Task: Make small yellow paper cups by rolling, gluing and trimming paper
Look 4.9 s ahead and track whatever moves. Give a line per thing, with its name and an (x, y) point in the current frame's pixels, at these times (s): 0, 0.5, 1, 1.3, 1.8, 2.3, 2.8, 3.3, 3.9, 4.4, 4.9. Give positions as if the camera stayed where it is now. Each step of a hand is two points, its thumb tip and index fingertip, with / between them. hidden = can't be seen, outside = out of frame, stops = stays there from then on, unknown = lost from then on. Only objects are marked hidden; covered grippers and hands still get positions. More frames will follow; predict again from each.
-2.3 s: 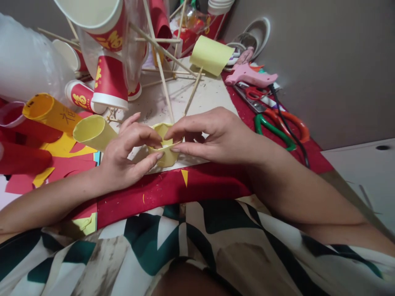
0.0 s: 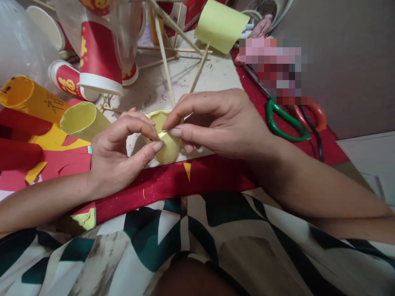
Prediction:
small yellow paper cup: (164, 138) (162, 139) (162, 136) (163, 135) (162, 133) (161, 132) (162, 132) (162, 132) (165, 129) (164, 131) (165, 132)
left hand: (159, 141)/(155, 142) (157, 139)/(156, 145) (162, 142)/(165, 142) (164, 145)/(167, 141) (165, 147)/(162, 146) (166, 150)/(164, 146) (164, 146)/(163, 146) (165, 149)/(160, 148) (166, 153)/(164, 147) (165, 151)/(162, 150) (166, 150)/(165, 147)
right hand: (167, 131)/(161, 132) (171, 139)/(165, 140) (171, 136)/(167, 139) (173, 134)/(168, 135) (174, 136)/(167, 138) (172, 141)/(169, 141) (176, 136)/(171, 134) (176, 137)/(172, 136) (172, 143)/(167, 140) (174, 141)/(173, 145) (171, 147)/(169, 142)

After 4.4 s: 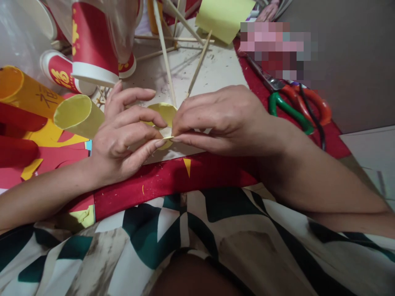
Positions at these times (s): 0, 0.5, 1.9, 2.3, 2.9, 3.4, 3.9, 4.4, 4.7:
left hand: (164, 147)/(161, 146) (165, 145)/(164, 142) (162, 142)/(157, 141) (154, 131)/(163, 136) (158, 138)/(154, 135) (157, 142)/(149, 139) (155, 136)/(155, 121) (162, 139)/(161, 141) (162, 144)/(162, 144)
right hand: (173, 136)/(173, 140) (170, 142)/(168, 137) (170, 143)/(171, 143) (170, 135)/(171, 139) (167, 138)/(173, 142) (183, 133)/(162, 122) (180, 131)/(176, 136) (171, 140)/(171, 140) (169, 140)/(168, 141)

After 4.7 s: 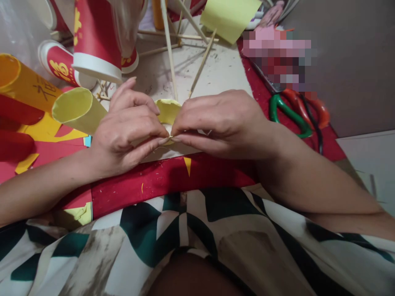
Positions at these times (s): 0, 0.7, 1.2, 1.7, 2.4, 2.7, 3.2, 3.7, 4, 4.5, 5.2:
left hand: (165, 141)/(165, 141) (163, 141)/(161, 128) (160, 135)/(157, 134) (156, 137)/(156, 134) (158, 142)/(157, 133) (160, 137)/(160, 141) (163, 140)/(162, 142) (165, 151)/(166, 137) (167, 152)/(165, 145) (167, 148)/(165, 145) (158, 145)/(160, 139)
right hand: (172, 137)/(170, 138) (173, 133)/(169, 130) (177, 126)/(177, 129) (178, 126)/(172, 127) (182, 128)/(179, 132) (177, 135)/(173, 135) (178, 136)/(164, 124) (181, 134)/(172, 131) (175, 137)/(173, 140) (171, 139)/(170, 142) (185, 130)/(177, 135)

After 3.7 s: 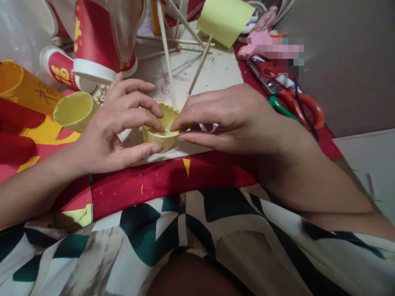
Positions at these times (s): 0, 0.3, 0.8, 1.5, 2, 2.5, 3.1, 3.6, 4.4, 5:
small yellow paper cup: (162, 128) (162, 126) (162, 129) (161, 130) (160, 121) (159, 118) (138, 141) (130, 170) (150, 143) (140, 130)
left hand: (164, 153)/(164, 139) (165, 153)/(163, 147) (165, 149)/(163, 147) (156, 147)/(158, 141) (162, 145)/(161, 140) unknown
right hand: (178, 136)/(170, 133) (173, 139)/(171, 141) (169, 141)/(169, 143) (182, 132)/(175, 137) (176, 133)/(173, 131) (181, 119)/(186, 120) (156, 127)/(168, 130) (172, 179)/(157, 166) (162, 153)/(158, 155) (151, 146)/(120, 96)

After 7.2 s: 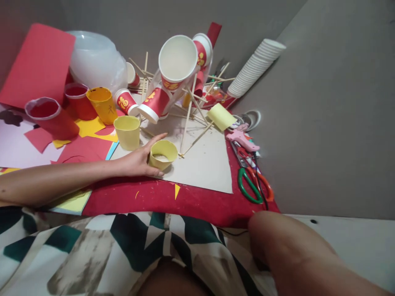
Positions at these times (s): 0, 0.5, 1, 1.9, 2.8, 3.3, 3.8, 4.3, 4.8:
yellow paper sheets: (71, 202) (71, 202) (71, 202) (71, 199) (61, 163) (65, 173) (54, 194) (60, 158) (51, 142)
left hand: (165, 177)/(169, 133) (148, 165)/(164, 130) (70, 163)/(77, 142) (61, 192)/(68, 187) (7, 182)/(2, 171) (33, 185)/(36, 180) (21, 183)/(18, 169) (20, 151)/(12, 145) (48, 212)/(47, 191)

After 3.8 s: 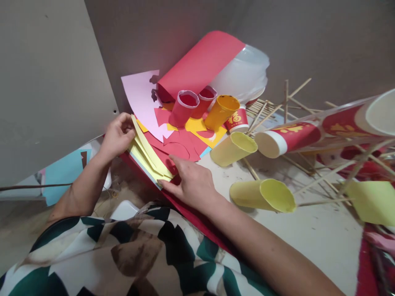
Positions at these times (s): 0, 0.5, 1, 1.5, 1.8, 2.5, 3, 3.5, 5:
yellow paper sheets: (147, 153) (171, 131) (178, 115) (175, 121) (166, 136) (150, 152) (151, 155) (151, 158) (165, 143)
left hand: (138, 133)/(141, 123) (156, 111)/(154, 105) (145, 165)/(148, 149) (148, 171)/(153, 156) (151, 177)/(156, 157) (153, 168)/(159, 152) (150, 153)/(149, 153) (147, 148)/(146, 146) (133, 122)/(134, 119)
right hand: (161, 179)/(169, 160) (184, 157)/(182, 155) (195, 145)/(196, 158) (191, 147)/(194, 160) (182, 155)/(181, 159) (162, 185)/(172, 177) (161, 184)/(168, 176) (169, 172)/(173, 179) (193, 148)/(196, 154)

